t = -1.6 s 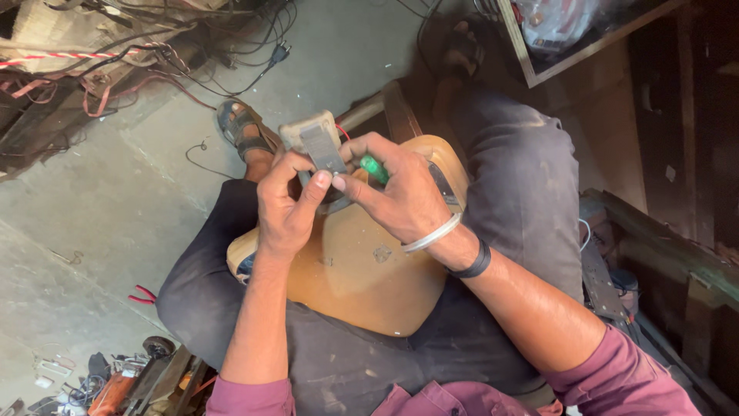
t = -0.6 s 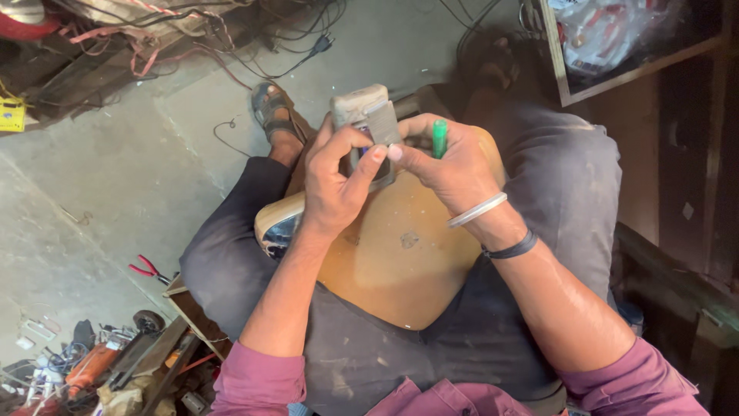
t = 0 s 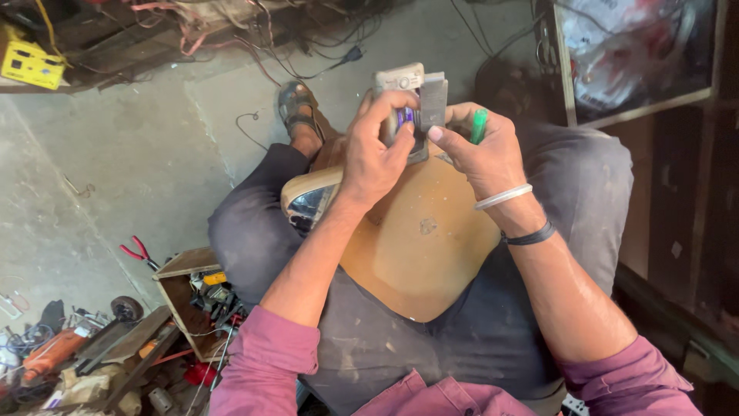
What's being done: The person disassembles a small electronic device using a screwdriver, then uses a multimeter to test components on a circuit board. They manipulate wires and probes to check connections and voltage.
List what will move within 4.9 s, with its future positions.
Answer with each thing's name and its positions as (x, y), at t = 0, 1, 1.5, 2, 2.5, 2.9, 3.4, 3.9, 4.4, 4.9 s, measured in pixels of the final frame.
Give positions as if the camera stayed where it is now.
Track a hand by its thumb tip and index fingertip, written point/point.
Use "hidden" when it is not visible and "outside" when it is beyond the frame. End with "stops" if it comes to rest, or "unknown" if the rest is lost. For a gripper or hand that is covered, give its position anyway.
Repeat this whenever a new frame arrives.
grey digital multimeter: (402, 113) (384, 124) (400, 112) (449, 85) (412, 102) (400, 113) (396, 91) (401, 94) (412, 98) (417, 102)
grey battery cover: (433, 104) (398, 116) (406, 109) (438, 104) (400, 120) (390, 115) (436, 94) (426, 98) (423, 99) (422, 104)
small green screwdriver: (477, 128) (431, 141) (458, 129) (493, 139) (463, 158) (456, 146) (506, 123) (493, 126) (489, 129) (480, 131)
left hand: (407, 127)/(412, 105) (393, 134)/(383, 132) (402, 127)/(398, 119) (452, 126)/(446, 104) (429, 133)/(417, 126) (410, 133)/(397, 130) (408, 115)/(368, 59) (422, 115)/(373, 67) (415, 113)/(384, 68) (414, 104)/(398, 83)
right hand: (432, 134)/(435, 126) (404, 145)/(412, 136) (437, 131)/(443, 123) (468, 116)/(488, 98) (434, 138)/(449, 116) (427, 138)/(438, 102) (463, 114)/(464, 104) (451, 119)/(450, 112) (434, 122)/(446, 115) (420, 121)/(453, 109)

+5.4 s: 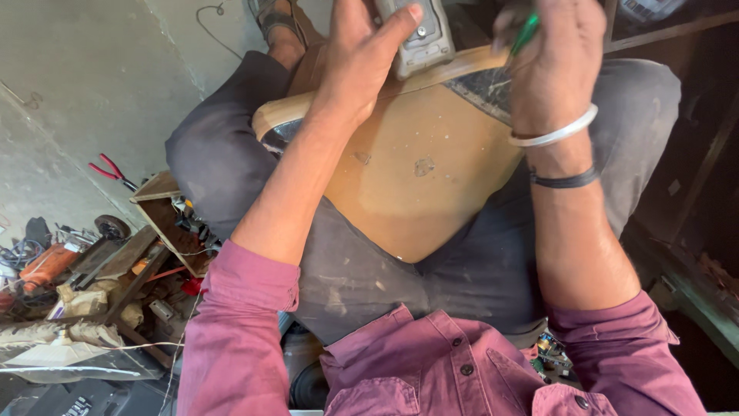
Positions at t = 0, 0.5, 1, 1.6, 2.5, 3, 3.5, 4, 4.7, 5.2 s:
grey digital multimeter: (416, 16) (427, 26) (428, 25) (430, 24) (435, 17) (435, 13) outside (506, 24) outside hidden
grey battery cover: (420, 16) (430, 24) (432, 25) (435, 24) (437, 16) (439, 12) hidden hidden hidden hidden
small green screwdriver: (521, 40) (481, 27) (473, 33) (490, 33) (500, 35) (504, 42) (507, 31) (501, 27) (493, 22) (396, 85)
left hand: (419, 14)/outside (433, 25)/outside (438, 23)/(424, 6) (447, 22)/outside (441, 30)/outside (446, 30)/outside (462, 62)/outside (420, 32)/outside (432, 26)/(416, 17) (333, 17)/(314, 27)
right hand: outside/(519, 10) (521, 8)/(520, 4) (492, 12)/(511, 24) (476, 27)/(500, 30) (479, 39)/outside (488, 45)/outside (448, 38)/(466, 23) (535, 41)/(491, 1) (461, 29)/(460, 13) (383, 84)/(406, 78)

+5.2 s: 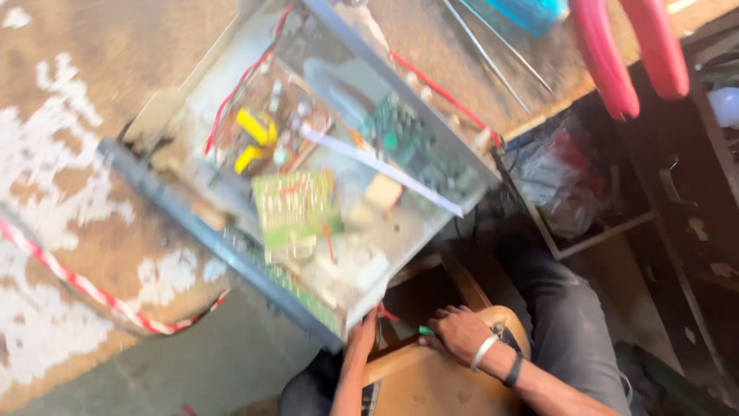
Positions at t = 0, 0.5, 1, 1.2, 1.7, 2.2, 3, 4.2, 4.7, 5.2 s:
grey digital multimeter: hidden hidden hidden hidden hidden (217, 371) (62, 241) hidden outside outside
small green screwdriver: (427, 332) hidden hidden hidden hidden hidden (297, 328) (342, 253) (559, 34) outside
left hand: (376, 295)/(363, 298) (346, 327)/(337, 336) (342, 236)/(332, 245) (342, 239)/(333, 247) (351, 223)/(343, 229) (256, 335)/(261, 334) (138, 234)/(84, 220) unknown
right hand: (419, 334)/(432, 323) (413, 305)/(424, 299) (381, 198)/(389, 194) (366, 212)/(372, 205) (340, 326)/(328, 304) (368, 386)/(348, 382) (300, 350)/(292, 332) (338, 272)/(327, 252) (539, 88)/(514, 80) unknown

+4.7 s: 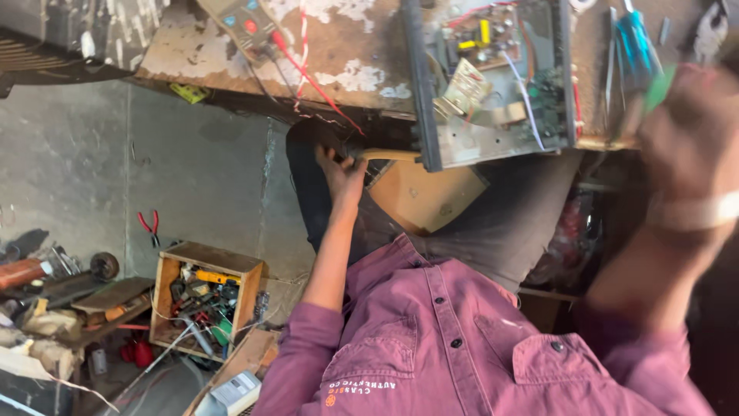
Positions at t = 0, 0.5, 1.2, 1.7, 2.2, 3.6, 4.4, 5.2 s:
small green screwdriver: (656, 92) (641, 59) (623, 18) stops
red and black test probes: hidden hidden (418, 196) (578, 243) (496, 264) (408, 203) (468, 208) (518, 171)
long brown twin wire: hidden hidden hidden hidden (569, 144) (569, 144) (590, 157) (600, 258)
left hand: (361, 144)/(319, 127) (378, 122)/(355, 112) (347, 191)/(346, 210) (253, 158)/(267, 182) (384, 219)/(350, 184) (426, 197)/(432, 195) (497, 202)/(501, 190) (521, 152)/(520, 170)

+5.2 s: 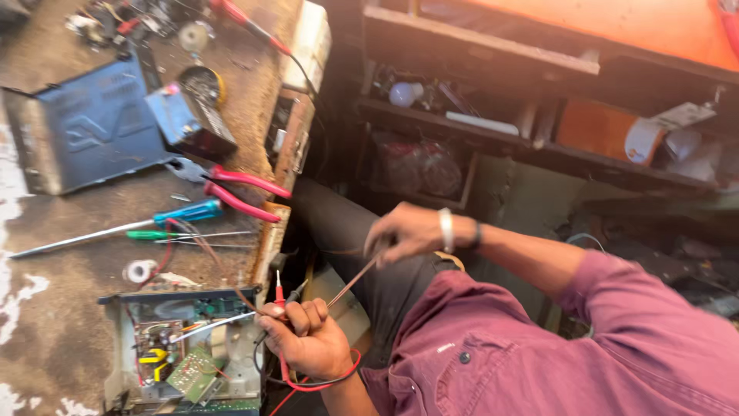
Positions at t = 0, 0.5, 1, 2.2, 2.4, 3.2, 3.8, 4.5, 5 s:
red and black test probes: (281, 318) (283, 324) (322, 340) (346, 331) (345, 332) (339, 296) (318, 340) (318, 342) (329, 335)
long brown twin wire: (352, 281) (454, 233) (342, 345) (262, 343) (267, 330) (287, 226) (295, 207) (282, 221) hidden
left hand: (260, 321)/(282, 314) (266, 315)/(288, 310) (313, 308)/(317, 303) (331, 298)/(332, 283) (338, 295)/(332, 278) (335, 282)/(336, 252) (309, 331)/(317, 298) (310, 332)/(316, 298) (317, 320)/(323, 292)
right hand: (382, 265)/(367, 255) outside (439, 111)/(439, 92) (301, 317)/(283, 300) (301, 314)/(284, 302) (340, 212)/(340, 215) (356, 85)/(362, 90) (339, 85)/(354, 90) (337, 70)/(335, 71)

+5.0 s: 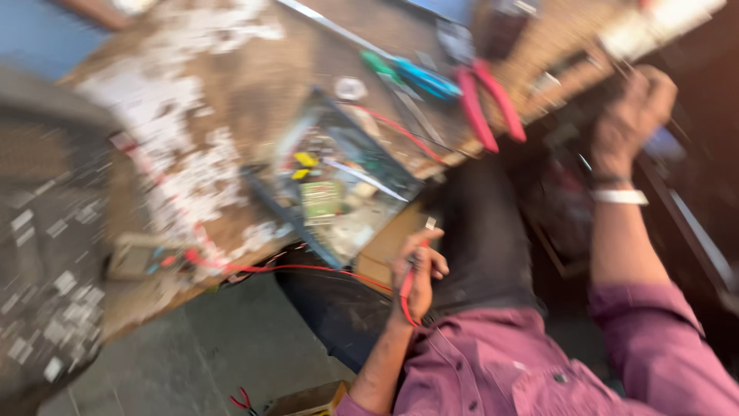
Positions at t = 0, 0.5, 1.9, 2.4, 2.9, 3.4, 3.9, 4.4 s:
red and black test probes: (415, 266) (405, 266) (418, 260) (404, 262) (420, 262) (426, 268) (438, 263) (428, 255)
long brown twin wire: hidden hidden (472, 151) (466, 152) (459, 153) (453, 153) stops
left hand: (421, 247)/(436, 231) (412, 248)/(427, 234) (427, 246)/(442, 236) (409, 249)/(425, 238) (430, 247)/(445, 236) (439, 259)/(448, 244) (477, 302)/(443, 272) (471, 297)/(432, 262)
right hand: (646, 67)/(639, 65) (648, 63)/(620, 62) (634, 64)/(630, 79) unknown

